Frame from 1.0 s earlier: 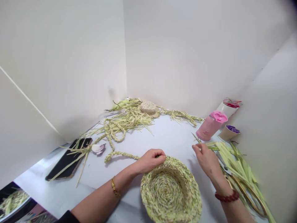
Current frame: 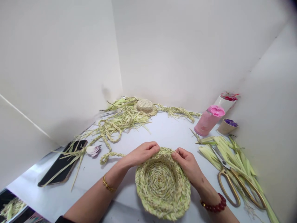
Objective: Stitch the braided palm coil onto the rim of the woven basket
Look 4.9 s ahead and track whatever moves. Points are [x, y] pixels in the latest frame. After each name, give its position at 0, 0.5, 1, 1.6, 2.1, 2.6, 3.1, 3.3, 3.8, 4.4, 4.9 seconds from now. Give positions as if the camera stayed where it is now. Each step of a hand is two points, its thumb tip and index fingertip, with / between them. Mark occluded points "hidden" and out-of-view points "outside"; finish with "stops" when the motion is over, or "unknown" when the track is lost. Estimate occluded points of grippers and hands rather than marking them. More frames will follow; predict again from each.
sewing needle with thread: [175, 153] [176, 151] [162, 157] [160, 156] [158, 155] [161, 158] [158, 153] [159, 150] [158, 134] [178, 125] [160, 152]
left hand: [160, 148]/[157, 155] [155, 152]/[157, 156] [154, 153]/[157, 155] [156, 154]/[156, 157] [156, 156]/[154, 159] [157, 155]/[157, 158] [158, 156]/[157, 160] [158, 156]/[158, 160] [158, 160]/[159, 163] stops
right hand: [172, 153]/[177, 160] [180, 151]/[178, 152] [166, 159]/[166, 165] [165, 158]/[163, 162] [163, 157]/[163, 162] [165, 159]/[166, 166] [163, 156]/[164, 163] [164, 149]/[165, 153] [156, 129]/[158, 134] [181, 125]/[181, 125] [163, 151]/[166, 155]

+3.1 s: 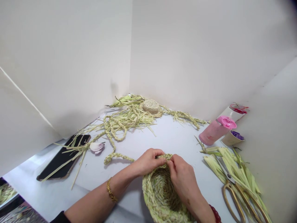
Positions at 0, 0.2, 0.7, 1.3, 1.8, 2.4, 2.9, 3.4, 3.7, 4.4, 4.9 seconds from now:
woven palm basket: [168, 190] [171, 191] [173, 195] [174, 196] [174, 197] [174, 197] [174, 198] [173, 192] [173, 192] [171, 190] [171, 189]
long braided palm strand: [114, 152] [114, 152] [114, 152] [115, 152] [116, 152] [116, 153] [116, 153] [122, 151] [123, 150] [119, 150] [120, 152]
sewing needle with thread: [166, 159] [168, 155] [170, 139] [190, 132] [169, 157] hidden hidden hidden hidden hidden hidden
left hand: [168, 162]/[165, 165] [167, 162]/[166, 166] [167, 166]/[167, 169] [167, 166]/[167, 169] [168, 165]/[167, 168] [168, 166]/[167, 169] [167, 166]/[167, 168] [175, 154]/[173, 156] [172, 153]/[165, 157] [166, 154]/[164, 158] [165, 159]/[165, 160]
right hand: [171, 162]/[172, 170] [174, 155]/[174, 159] [169, 134]/[169, 138] [194, 132]/[193, 132] [172, 157]/[175, 161] [192, 139]/[192, 142] [194, 148]/[194, 148] [183, 161]/[187, 169] [186, 162]/[188, 169] [183, 160]/[186, 168] [184, 160]/[185, 166]

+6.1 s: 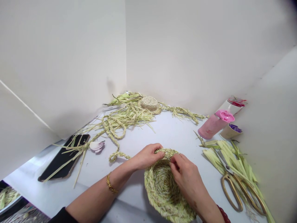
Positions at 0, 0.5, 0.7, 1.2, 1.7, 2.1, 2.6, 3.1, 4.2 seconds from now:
right hand: [174, 163]/[173, 167] [173, 161]/[171, 165] [174, 161]/[172, 165] [173, 162]/[172, 166] [172, 161]/[172, 167] [173, 163]/[172, 169] [171, 159]/[172, 167] [170, 157]/[172, 163] [245, 98]/[242, 94]

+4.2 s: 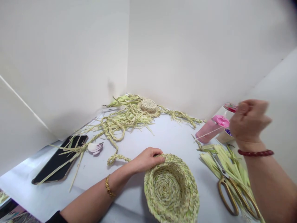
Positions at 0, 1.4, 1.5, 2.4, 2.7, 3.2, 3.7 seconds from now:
woven palm basket: [171, 189] [170, 188] [169, 187] [159, 173] [158, 172] [165, 172] [161, 168]
long braided palm strand: [116, 152] [116, 152] [116, 152] [119, 143] [120, 142] [122, 141] [122, 138]
left hand: [164, 160]/[163, 164] [165, 160]/[165, 164] [165, 160]/[164, 163] [174, 153]/[170, 155] [175, 155]/[170, 157] [175, 158]/[171, 159] [173, 156]/[171, 156]
right hand: [241, 105]/[238, 101] [183, 136]/[182, 140] [183, 141]/[182, 143] unknown

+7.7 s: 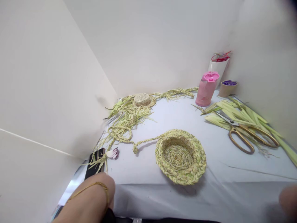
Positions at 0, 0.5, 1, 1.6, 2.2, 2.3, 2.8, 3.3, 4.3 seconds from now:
woven palm basket: [181, 157] [181, 157] [181, 157] [185, 160] stops

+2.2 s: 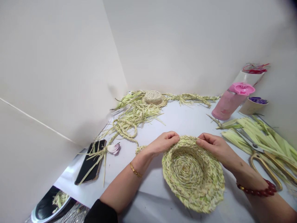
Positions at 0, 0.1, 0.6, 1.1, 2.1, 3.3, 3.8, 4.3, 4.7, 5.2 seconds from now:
sewing needle with thread: hidden hidden hidden hidden [189, 147] [185, 146] [181, 146] [185, 150] [183, 149] [180, 138]
left hand: [182, 139]/[180, 144] [181, 138]/[181, 143] [184, 141]/[183, 141] [181, 137]/[183, 141] [180, 138]/[180, 144] [178, 142]/[179, 147] [177, 144]/[180, 148] [176, 142]/[179, 147] [179, 142]/[181, 148] [180, 142]/[181, 147]
right hand: [196, 142]/[200, 148] [196, 141]/[199, 147] [189, 142]/[192, 144] [190, 142]/[197, 146] [192, 147]/[192, 152] [189, 147]/[189, 151] [186, 145]/[187, 150] [188, 151]/[190, 156] [187, 150]/[187, 156] [186, 139]/[188, 140]

